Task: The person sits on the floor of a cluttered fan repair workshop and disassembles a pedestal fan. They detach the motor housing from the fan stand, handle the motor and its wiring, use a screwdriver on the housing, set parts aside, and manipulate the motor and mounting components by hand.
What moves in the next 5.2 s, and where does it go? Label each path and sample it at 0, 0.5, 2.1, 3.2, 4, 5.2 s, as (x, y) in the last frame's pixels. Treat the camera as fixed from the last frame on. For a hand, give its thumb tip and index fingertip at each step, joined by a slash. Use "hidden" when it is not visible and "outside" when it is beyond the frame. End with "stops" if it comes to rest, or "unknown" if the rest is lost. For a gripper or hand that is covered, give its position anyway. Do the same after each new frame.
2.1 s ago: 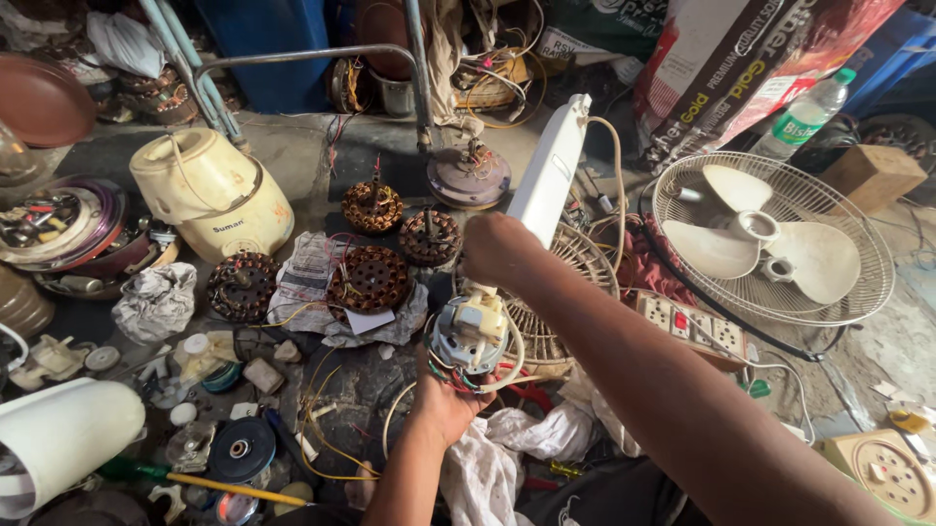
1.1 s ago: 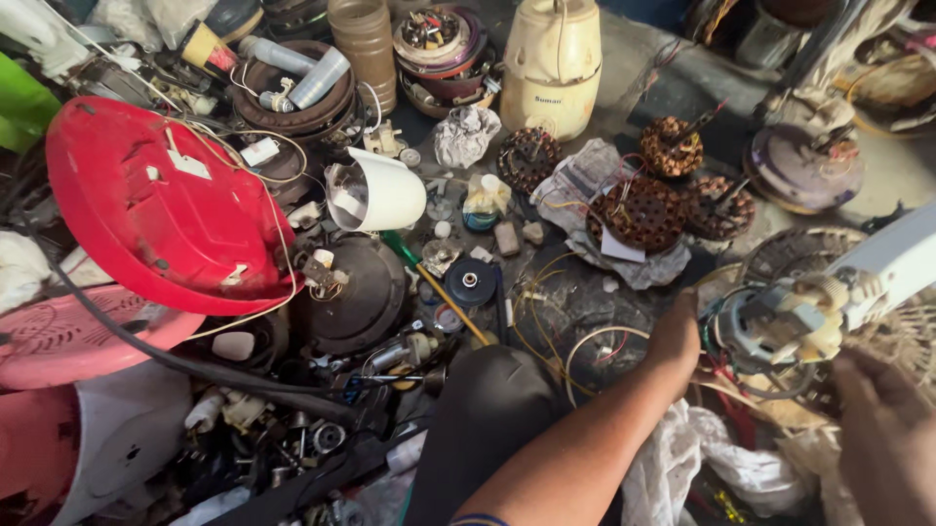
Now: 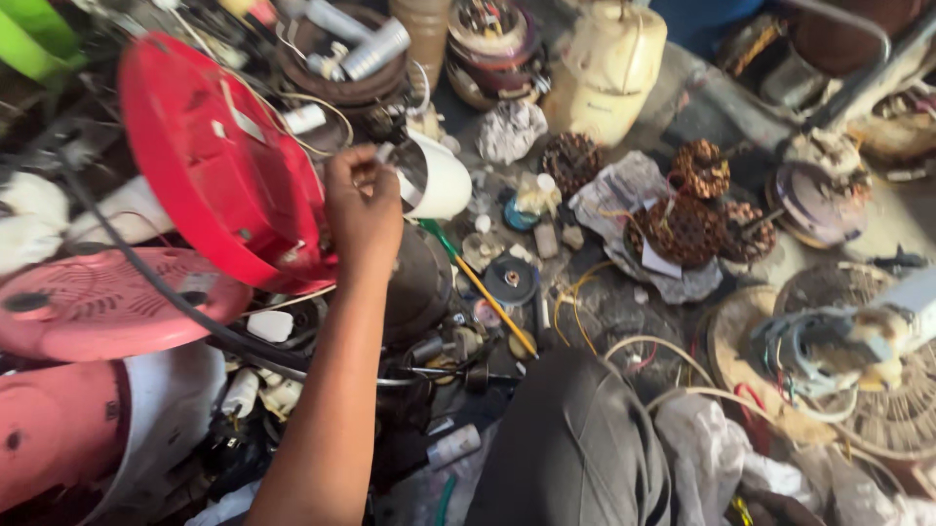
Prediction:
white vented motor housing: (431, 177) (428, 178) (423, 158) (612, 322) (593, 337) (593, 352)
round slotted motor end cover: hidden hidden hidden (604, 316) (551, 258) (500, 288)
left hand: (392, 165)/(377, 149) (388, 169)/(369, 139) (401, 140)/(373, 129) (608, 308)/(602, 290) (525, 270)/(515, 259) (475, 297)/(465, 288)
right hand: (737, 483)/(738, 469) (703, 496)/(712, 473) (652, 400)/(694, 368) (612, 349)/(651, 304) (621, 375)/(647, 330) (565, 332)/(577, 329)

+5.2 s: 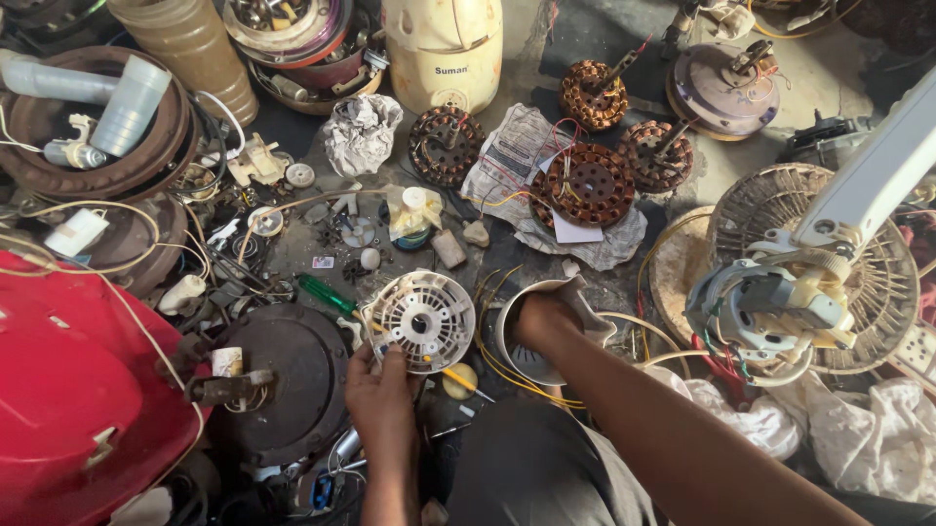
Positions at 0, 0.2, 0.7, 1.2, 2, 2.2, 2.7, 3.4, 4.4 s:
white vented motor housing: (550, 327) (550, 323) (553, 317) (591, 329) (558, 293) (547, 290) (521, 291) (563, 314) (611, 322)
round slotted motor end cover: (420, 321) (420, 320) (441, 304) (503, 292) hidden hidden hidden hidden (503, 290)
left hand: (393, 347)/(381, 336) (394, 345)/(384, 334) (421, 311)/(403, 301) (489, 285)/(472, 271) (465, 292)/(480, 266) (457, 285)/(479, 257) (479, 273)/(506, 245) (423, 295)/(441, 281) (546, 363)/(645, 328)
right hand: (511, 327)/(524, 316) (524, 321)/(530, 316) (593, 361)/(593, 335) (609, 402)/(610, 379) (680, 259)/(612, 266) (675, 242)/(593, 254) (584, 339)/(622, 202) (571, 395)/(654, 253) (672, 413)/(676, 391)

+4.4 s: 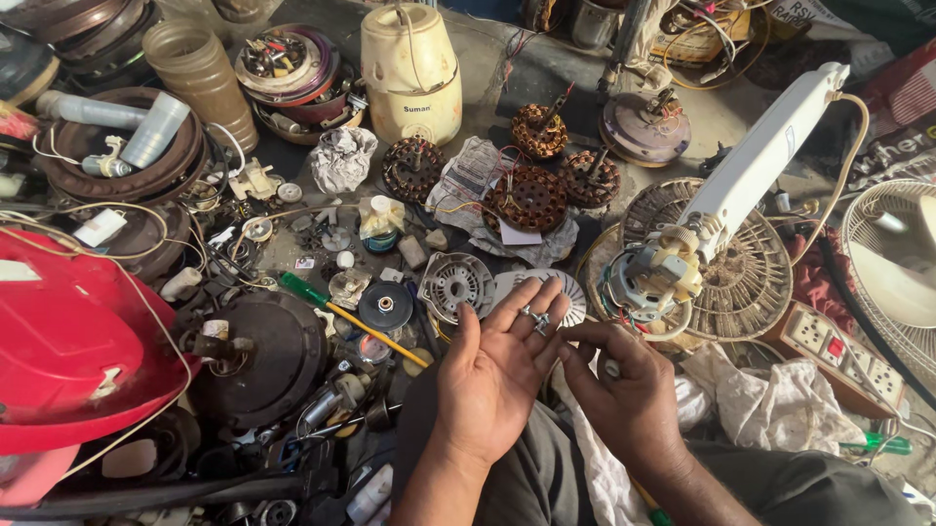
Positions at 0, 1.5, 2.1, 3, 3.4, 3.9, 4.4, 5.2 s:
small white cord clip: (538, 320) hidden (625, 415) (630, 436) (628, 420) (597, 372) (606, 347) (670, 369)
left hand: (460, 303)/(538, 280) (410, 279)/(418, 267) (448, 290)/(459, 280) (373, 290)/(378, 289) (354, 289)/(363, 270) (360, 278)/(360, 266) (603, 363)/(599, 334) (691, 383)/(704, 363)
right hand: (568, 354)/(570, 336) (606, 398)/(610, 406) (638, 394)/(623, 382) (638, 410)/(627, 401) (642, 393)/(627, 382) (635, 337)/(588, 339) (652, 327)/(614, 324) (699, 383)/(678, 375)

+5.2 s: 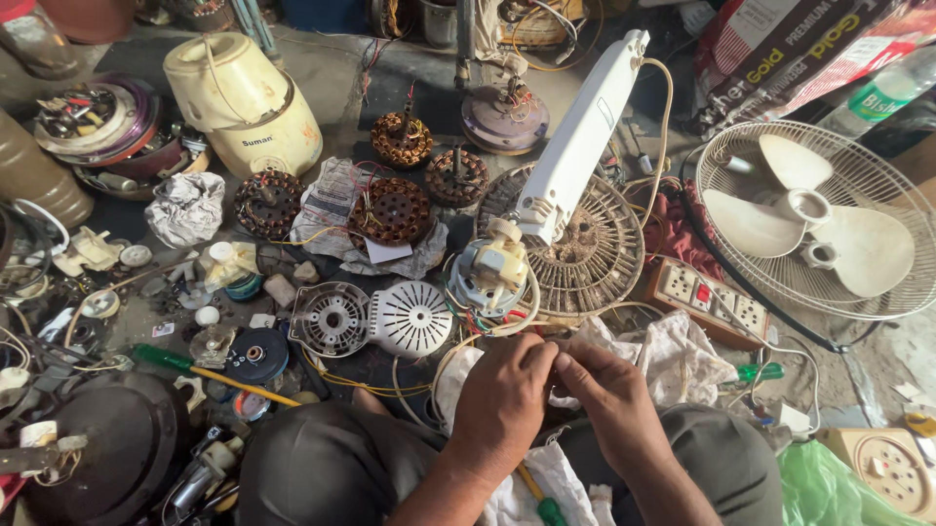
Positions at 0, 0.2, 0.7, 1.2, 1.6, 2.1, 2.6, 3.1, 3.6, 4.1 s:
small white cord clip: (533, 356) (550, 357) (534, 376) (535, 361) (526, 348) (536, 340) (542, 332) (540, 319) stops
left hand: (546, 368)/(553, 346) (549, 366)/(553, 332) (542, 385)/(539, 349) (539, 372)/(539, 361) (529, 356)/(529, 345) (529, 345)/(529, 346) (524, 334)/(533, 332) (516, 322)/(524, 321) stops
right hand: (566, 363)/(552, 358) (564, 364)/(550, 364) (547, 381)/(548, 369) (553, 369)/(547, 373) (537, 355)/(540, 354) (544, 350)/(548, 339) (549, 340)/(549, 340) (547, 325)/(539, 325) stops

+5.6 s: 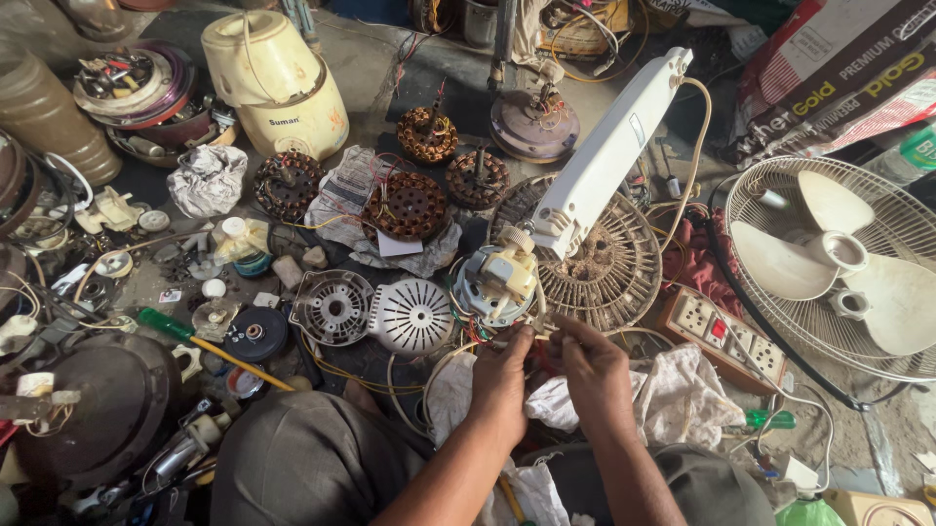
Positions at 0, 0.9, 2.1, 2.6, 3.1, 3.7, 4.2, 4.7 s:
left hand: (528, 331)/(530, 330) (514, 335)/(524, 329) (513, 308)/(502, 255) (504, 317)/(502, 258) (503, 322)/(502, 256) (515, 336)/(501, 260) (514, 334)/(503, 260) (506, 313)/(504, 256)
right hand: (564, 338)/(556, 320) (531, 329)/(534, 321) (525, 276)/(539, 284) (525, 280)/(526, 284) (528, 283)/(525, 286) (528, 285)/(537, 280) (521, 286)/(534, 276) (521, 284)/(520, 287)

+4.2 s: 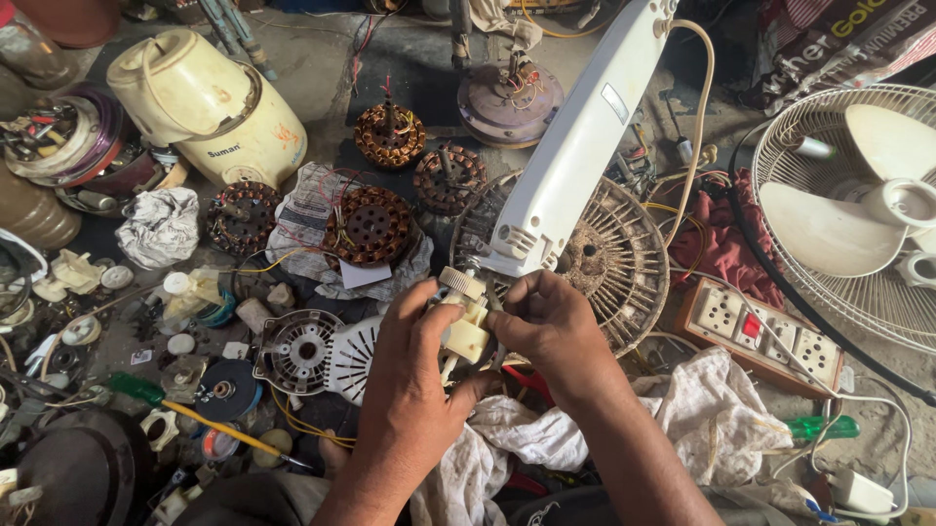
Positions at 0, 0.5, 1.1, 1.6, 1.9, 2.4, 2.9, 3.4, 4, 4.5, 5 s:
fan motor with white stand arm: (535, 222) (544, 230) (602, 259) (576, 263) (588, 263) (594, 261) (592, 259) (619, 245) (599, 256) (589, 265) (587, 265)
small yellow-handled screwdriver: hidden hidden hidden hidden hidden (583, 404) (531, 338) (475, 319) (472, 362) (606, 366) (635, 358)
left hand: (488, 380)/(456, 303) (474, 359)/(454, 299) (462, 353)/(440, 301) (447, 337)/(405, 271) (461, 333)/(424, 272) (465, 334)/(430, 272) (462, 335)/(428, 273) (475, 338)/(429, 275) (471, 337)/(424, 272) (467, 339)/(428, 279) (470, 339)/(423, 270)
right hand: (495, 316)/(511, 301) (494, 315)/(494, 317) (480, 310)/(486, 313) (521, 359)/(517, 355) (574, 466)/(579, 460) (589, 442)/(586, 406) (535, 350)/(536, 326) (478, 331)/(494, 321) (485, 317)/(455, 265) (621, 392)/(623, 378) (614, 362)/(620, 367)

